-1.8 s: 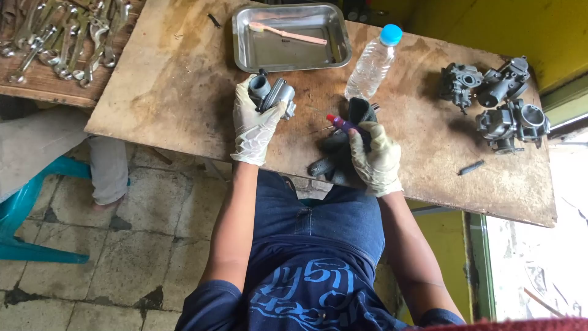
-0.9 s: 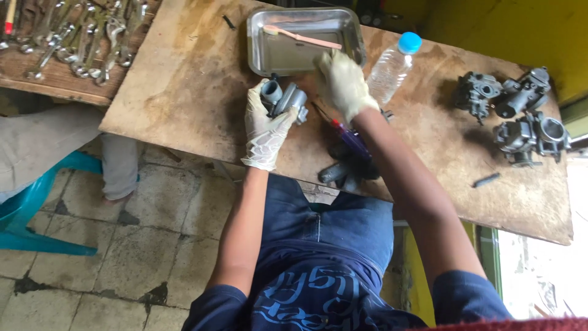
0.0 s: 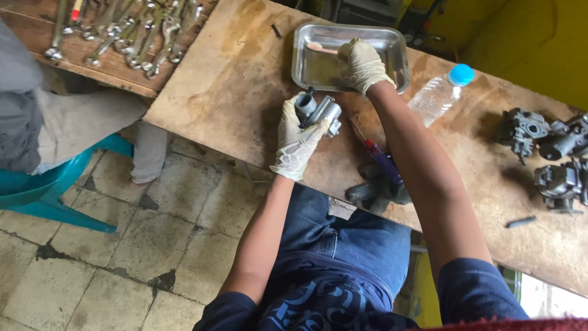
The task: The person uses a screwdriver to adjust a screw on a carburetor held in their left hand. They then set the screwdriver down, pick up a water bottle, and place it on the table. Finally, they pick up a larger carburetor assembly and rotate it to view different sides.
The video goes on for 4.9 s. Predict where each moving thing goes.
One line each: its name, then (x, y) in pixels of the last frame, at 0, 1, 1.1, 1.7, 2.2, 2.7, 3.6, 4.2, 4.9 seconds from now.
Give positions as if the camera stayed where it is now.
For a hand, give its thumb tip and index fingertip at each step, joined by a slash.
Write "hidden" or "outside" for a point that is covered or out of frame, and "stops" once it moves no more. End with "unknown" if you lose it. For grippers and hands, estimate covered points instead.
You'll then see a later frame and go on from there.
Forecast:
purple and red screwdriver: (377, 152) hidden hidden hidden (380, 150) (390, 148) (385, 150) (390, 139) (397, 138)
left hand: (325, 121)/(308, 98) (330, 119)/(309, 101) (331, 119)/(311, 102) (335, 120)/(313, 99) stops
right hand: (344, 62)/(340, 60) (341, 120)/(341, 112) (341, 120)/(340, 112) (340, 116)/(340, 113) (368, 156)/(381, 148) (387, 157)/(397, 146) (384, 157)/(393, 149) (405, 150)/(412, 145) (409, 146)/(418, 134)

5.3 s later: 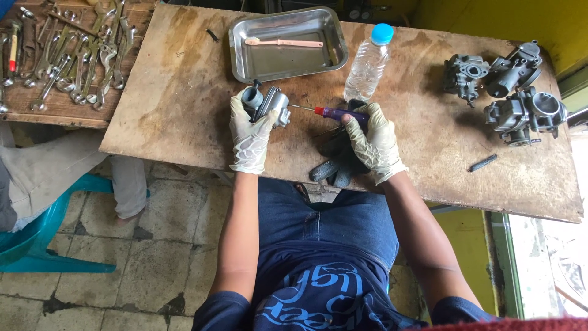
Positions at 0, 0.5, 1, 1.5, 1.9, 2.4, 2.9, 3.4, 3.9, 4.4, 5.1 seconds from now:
small silver carburetor: (267, 103) (267, 104) (266, 104) (267, 104) (268, 105) (274, 109) (278, 110) (271, 107) stops
purple and red screwdriver: (329, 113) (328, 114) (328, 114) (328, 114) (328, 119) (328, 136) (328, 136) (323, 135) (323, 127) stops
left hand: (278, 109)/(253, 93) (278, 110)/(253, 92) (278, 110)/(253, 91) (278, 110)/(254, 92) (280, 111)/(257, 91) (286, 120)/(264, 88) (297, 134)/(266, 89) (295, 126)/(257, 85) (295, 122)/(261, 93) stops
right hand: (344, 118)/(355, 113) (344, 118)/(357, 112) (340, 121)/(353, 112) (342, 121)/(353, 113) (341, 127)/(349, 119) (332, 148)/(340, 135) (335, 149)/(339, 138) (335, 152)/(333, 136) (332, 136)/(334, 127) (335, 135)/(347, 132) (337, 139)/(337, 128)

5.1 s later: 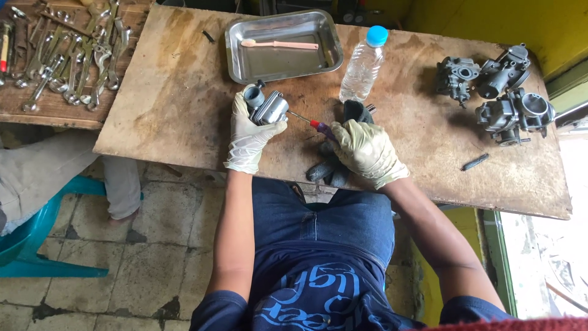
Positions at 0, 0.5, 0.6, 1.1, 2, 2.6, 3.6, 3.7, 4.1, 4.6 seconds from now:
right hand: (335, 138)/(335, 127) (331, 140)/(331, 128) (322, 135)/(325, 125) (332, 135)/(332, 129) (324, 141)/(329, 125) (324, 145)/(325, 122) (328, 137)/(325, 127) (327, 145)/(327, 121) (325, 133)/(327, 126) (330, 136)/(332, 130)

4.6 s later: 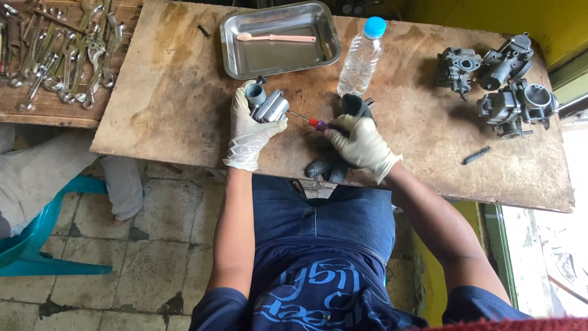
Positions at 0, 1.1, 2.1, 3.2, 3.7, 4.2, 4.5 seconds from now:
purple and red screwdriver: (321, 126) (320, 125) (317, 142) (313, 140) stops
right hand: (327, 133)/(330, 127) (325, 134)/(328, 124) (322, 150)/(324, 140) (315, 142)/(319, 139) (318, 146)/(322, 138) (315, 142)/(318, 138) (316, 147)/(319, 139)

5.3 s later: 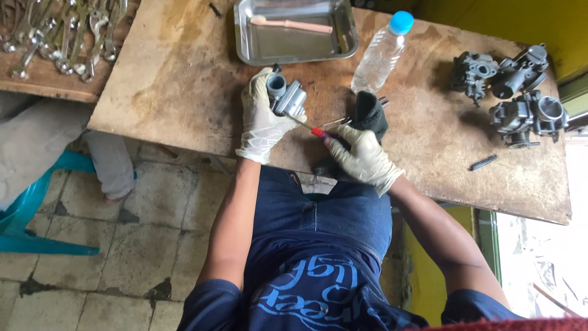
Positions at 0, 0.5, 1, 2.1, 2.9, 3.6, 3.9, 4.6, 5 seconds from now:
small silver carburetor: (287, 94) (285, 95) (287, 94) (286, 96) (271, 91) (272, 92) (274, 93) (278, 93) (279, 94)
purple and red screwdriver: (324, 136) (324, 136) (325, 134) (340, 115) (333, 119) (333, 116) (334, 114) (335, 121) (334, 119)
left hand: (306, 121)/(274, 74) (305, 120)/(270, 74) (304, 118)/(274, 73) (303, 121)/(275, 76) (299, 107)/(263, 84) (296, 109)/(262, 86) (297, 112)/(266, 84) (298, 112)/(270, 81) (301, 112)/(270, 76)
right hand: (321, 139)/(321, 130) (322, 143)/(331, 140) (317, 134)/(321, 137) (343, 122)/(350, 119) (340, 131)/(340, 118) (341, 112)/(349, 112) (336, 122)/(340, 104) (342, 120)/(344, 113) (343, 124)/(344, 119)

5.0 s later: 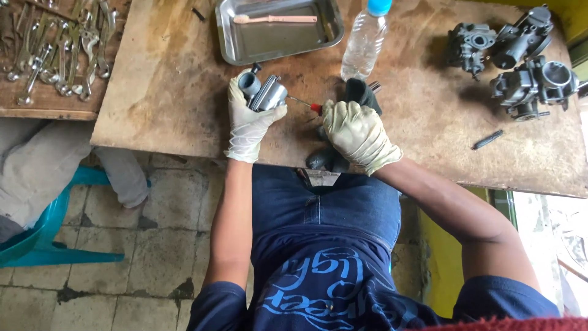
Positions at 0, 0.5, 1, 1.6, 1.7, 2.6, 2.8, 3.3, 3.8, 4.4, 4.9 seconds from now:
small silver carburetor: (264, 91) (268, 94) (269, 97) (300, 85) stops
purple and red screwdriver: (322, 110) (321, 117) (323, 121) (351, 125) (350, 123) (343, 125) (343, 126) (350, 129) (346, 128) stops
left hand: (288, 107)/(253, 74) (289, 111)/(255, 70) (291, 112)/(259, 70) (319, 111)/(299, 71) (314, 99)/(294, 65) (312, 107)/(300, 67) (311, 105)/(298, 70) (314, 109)/(303, 72) (313, 104)/(300, 62) (310, 105)/(300, 67) (311, 106)/(299, 67)
right hand: (332, 115)/(332, 109) (322, 127)/(332, 123) (329, 122)/(333, 119) (355, 139)/(359, 122) (356, 138)/(358, 123) (353, 137)/(351, 121) (351, 132)/(350, 120) (353, 134)/(355, 130) (350, 137)/(350, 130) (341, 150)/(354, 127) (344, 151)/(351, 128)

